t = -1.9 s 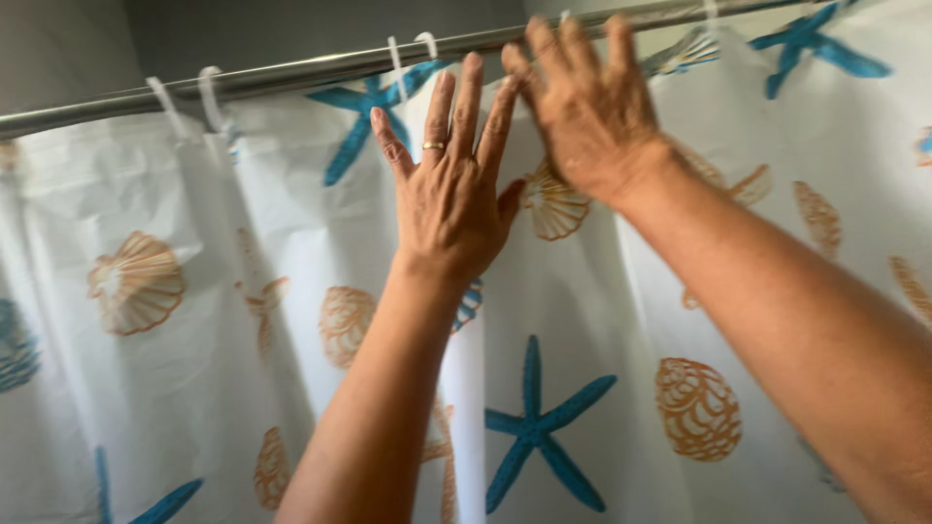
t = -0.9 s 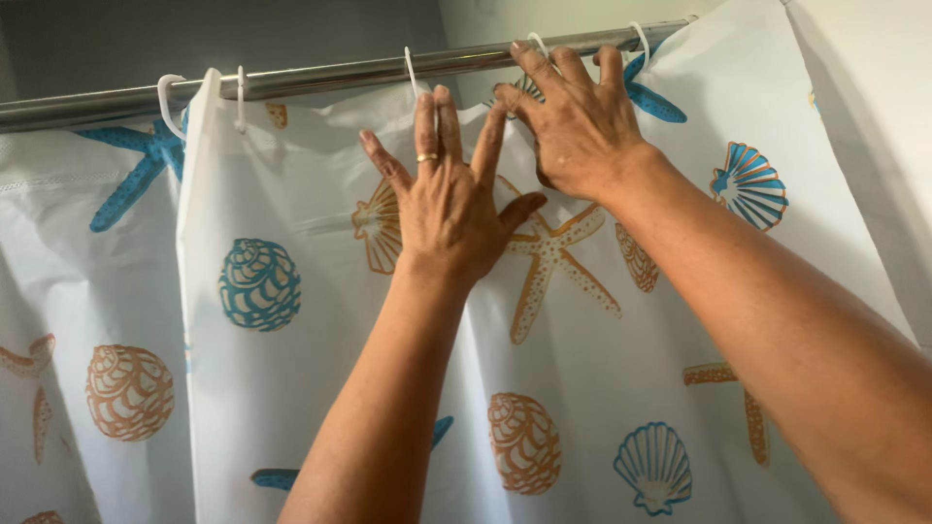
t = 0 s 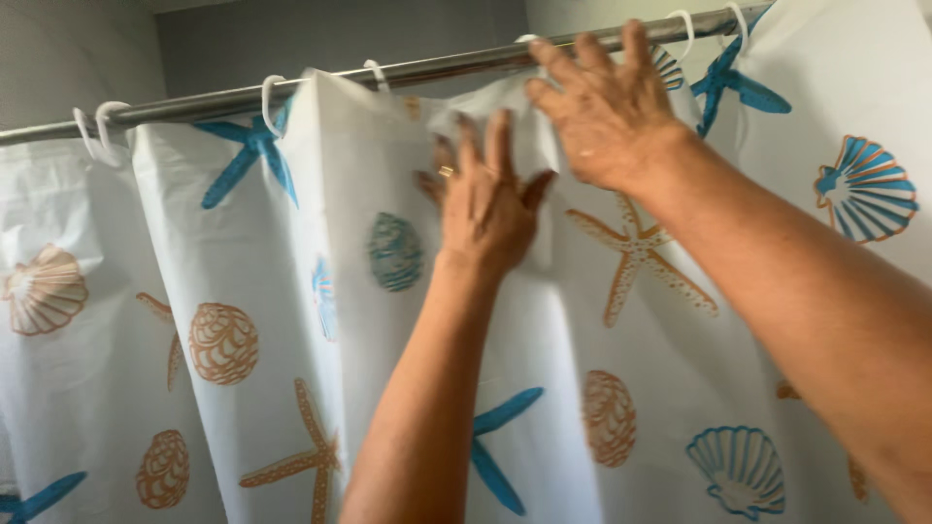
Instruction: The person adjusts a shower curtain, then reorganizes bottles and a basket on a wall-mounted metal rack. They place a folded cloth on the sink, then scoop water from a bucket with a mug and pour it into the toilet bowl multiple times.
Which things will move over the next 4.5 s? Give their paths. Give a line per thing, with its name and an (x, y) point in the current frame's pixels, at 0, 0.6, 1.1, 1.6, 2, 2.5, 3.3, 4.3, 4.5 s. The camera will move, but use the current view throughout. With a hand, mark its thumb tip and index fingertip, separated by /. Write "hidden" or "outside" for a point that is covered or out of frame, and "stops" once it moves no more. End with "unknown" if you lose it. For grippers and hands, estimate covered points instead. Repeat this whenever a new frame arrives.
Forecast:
seashell-print shower curtain: (502, 306) (441, 317) (449, 312) (373, 317) (285, 333) (238, 348) (192, 351) (138, 367) (125, 374)
left hand: (551, 174)/(500, 107) (452, 181)/(405, 115) (471, 162)/(437, 83) (399, 195)/(354, 117) (290, 190)/(227, 111) (212, 211)/(145, 134) (139, 235)/(56, 154) (35, 260)/outside (46, 258)/outside
right hand: (583, 119)/(537, 81) (480, 146)/(433, 110) (482, 110)/(468, 80) (417, 129)/(393, 101) (309, 111)/(267, 72) (306, 130)/(258, 96) (213, 154)/(151, 107) (53, 182)/outside (25, 185)/outside

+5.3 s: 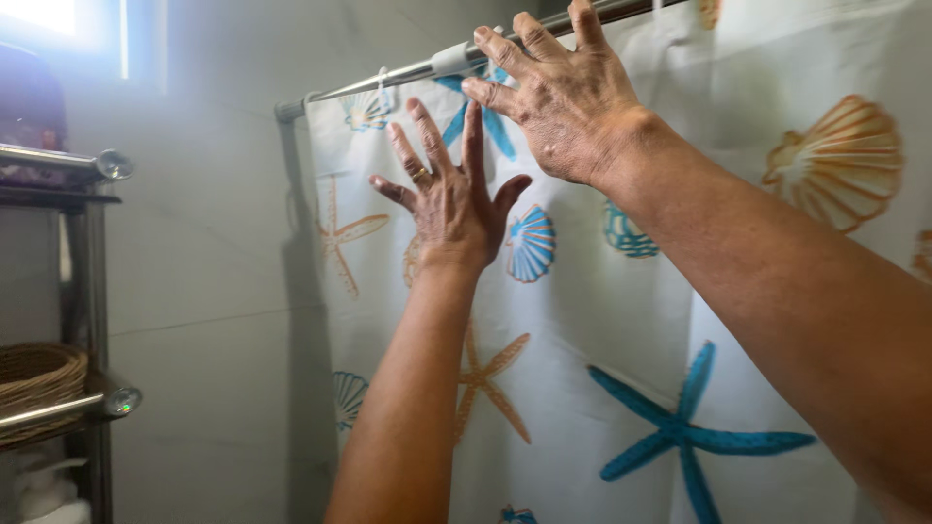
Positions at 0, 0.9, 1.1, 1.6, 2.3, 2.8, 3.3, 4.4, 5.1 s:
seashell-print shower curtain: (612, 298) (560, 304) (572, 294) (540, 274) (481, 256) (493, 277) (510, 303) (602, 486) outside
left hand: (532, 187)/(470, 103) (501, 234)/(465, 157) (470, 208)/(420, 132) (429, 181)/(372, 114) (396, 171)/(356, 115) (357, 138)/(301, 118) (367, 139)/(312, 90) (562, 472)/(532, 382) outside
right hand: (534, 108)/(474, 83) (526, 133)/(487, 92) (504, 146)/(472, 107) (453, 132)/(412, 92) (399, 104)/(382, 81) (397, 130)/(362, 103) (444, 168)/(402, 128) (621, 423)/(584, 349) outside

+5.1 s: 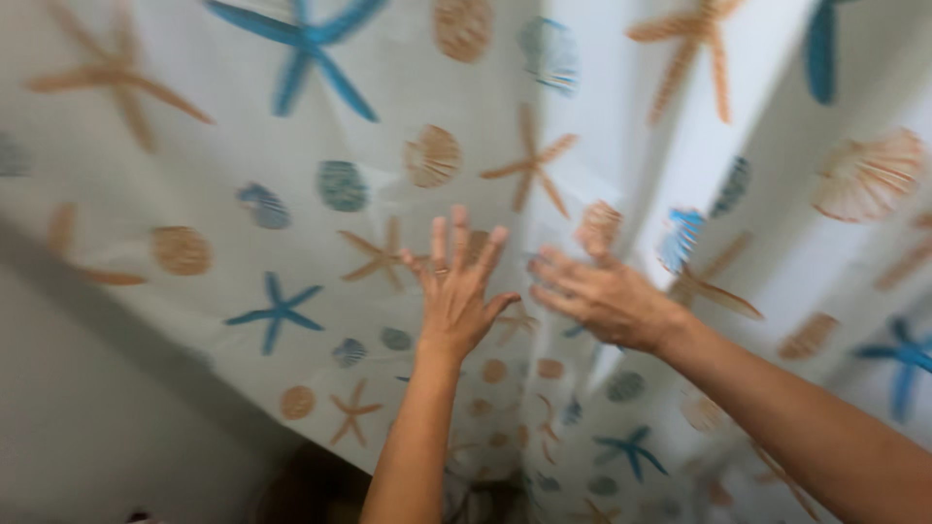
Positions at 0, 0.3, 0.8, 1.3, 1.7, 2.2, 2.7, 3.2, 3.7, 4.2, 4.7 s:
seashell-print shower curtain: (524, 233) (598, 256) (624, 245) (672, 251) (674, 249) (565, 260) (550, 268) (524, 276) (439, 271) (371, 282) (332, 235)
left hand: (513, 299)/(498, 233) (490, 304)/(472, 266) (681, 344)/(722, 283) (743, 353)/(763, 293) (703, 322)/(715, 273) (689, 368)/(708, 313) (612, 370)/(612, 310) (559, 378)/(563, 317) (429, 383)/(418, 324) (233, 387)/(203, 346) (211, 365)/(139, 332)
right hand: (577, 304)/(539, 290) (803, 249)/(774, 220) (798, 376)/(768, 329) outside/(917, 290) outside (830, 306)/(823, 250) (881, 302)/(892, 288) (768, 331)/(778, 330) (598, 313)/(616, 292) (302, 372)/(283, 340) (282, 368)/(270, 337)

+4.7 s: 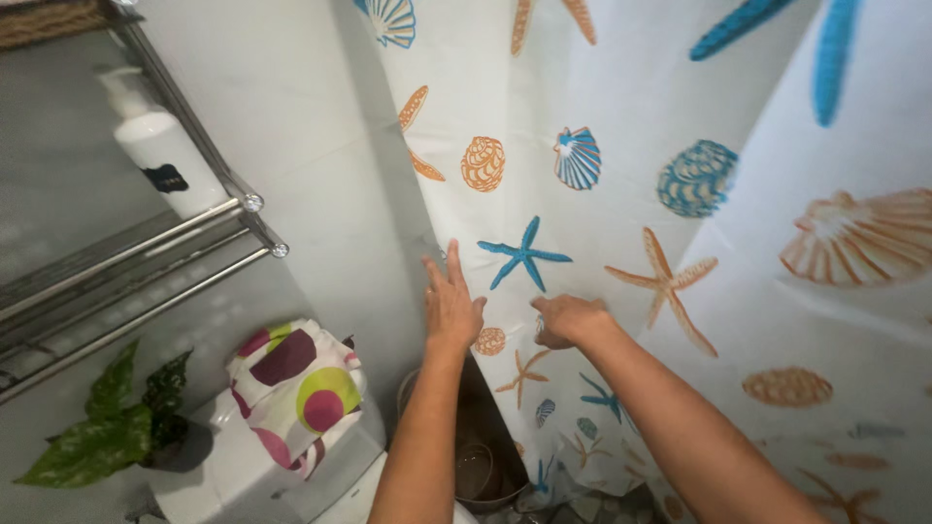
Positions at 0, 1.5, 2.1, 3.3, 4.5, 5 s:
seashell-print shower curtain: (670, 233) (613, 205) (629, 213) (772, 333) (885, 479) outside
left hand: (483, 304)/(447, 245) (489, 210)/(459, 166) (545, 287)/(531, 230) (628, 399)/(671, 346) outside outside
right hand: (538, 343)/(534, 303) (501, 256)/(489, 227) (557, 315)/(552, 288) (779, 403)/(762, 353) outside outside

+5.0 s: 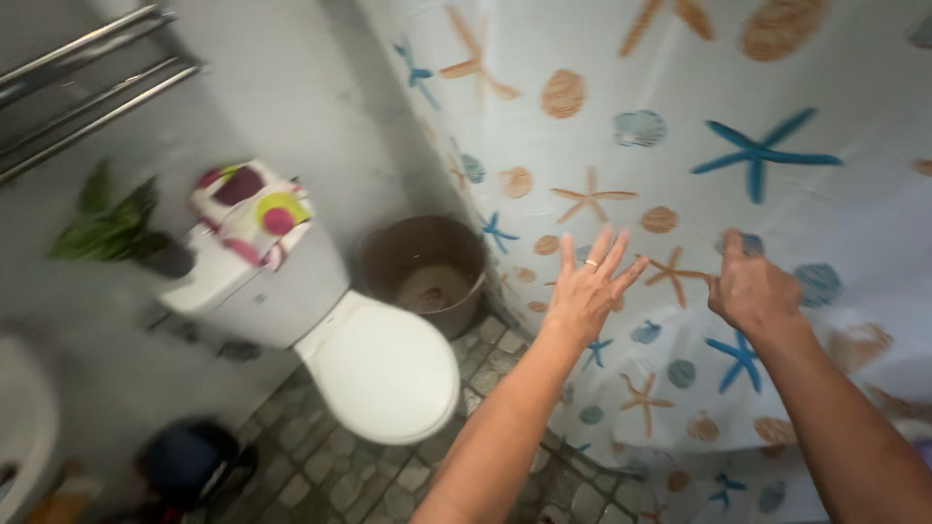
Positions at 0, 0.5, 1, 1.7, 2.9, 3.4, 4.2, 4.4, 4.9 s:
seashell-print shower curtain: (684, 218) (599, 221) outside stops
left hand: (604, 280)/(658, 227) (491, 296)/(500, 248) (342, 323)/(349, 282) (305, 295)/(307, 256) (273, 228)/(236, 204) (244, 227)/(216, 189) (113, 68)/(91, 11) (134, 98)/(118, 33) (117, 44)/outside
right hand: (703, 279)/(713, 239) (528, 301)/(519, 269) (421, 307)/(419, 300) (363, 271)/(351, 254) (267, 218)/(271, 177) (259, 203)/(246, 181) (170, 60)/(152, 43) (172, 67)/(170, 59) outside

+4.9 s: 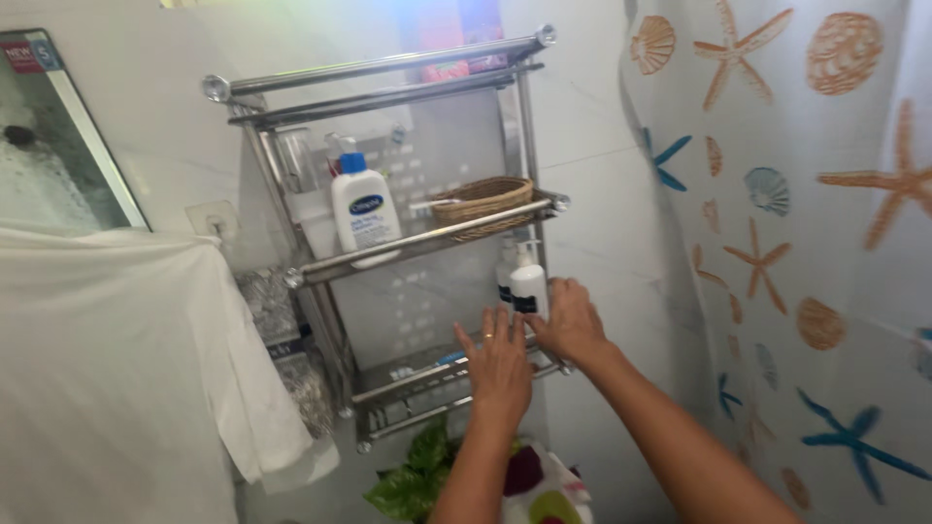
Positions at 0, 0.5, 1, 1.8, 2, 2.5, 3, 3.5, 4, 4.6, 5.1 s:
white pump bottle with black label: (529, 290) (526, 293) (404, 313) (340, 357) (326, 355) (337, 351) stops
white pump bottle with black label: (507, 282) (507, 282) (507, 282) (507, 282) (507, 282) (507, 282) (512, 290) (459, 306) (382, 332) (350, 344) (350, 344)
left hand: (529, 367)/(513, 313) (500, 347)/(478, 300) (356, 372)/(356, 336) (331, 383)/(328, 348) (350, 382)/(345, 345) (415, 383)/(413, 350) (492, 340)/(490, 305) (436, 356)/(442, 318) (379, 370)/(379, 343) (387, 334)/(389, 304) (351, 225)/(324, 188)
right hand: (527, 321)/(551, 289) (507, 303)/(541, 282) (397, 330)/(426, 299) (354, 373)/(372, 335) (363, 370)/(376, 328) (446, 376)/(434, 371) (507, 301)/(541, 278) (460, 327)/(492, 294) (393, 360)/(417, 320) (417, 325)/(423, 320) (372, 227)/(391, 182)

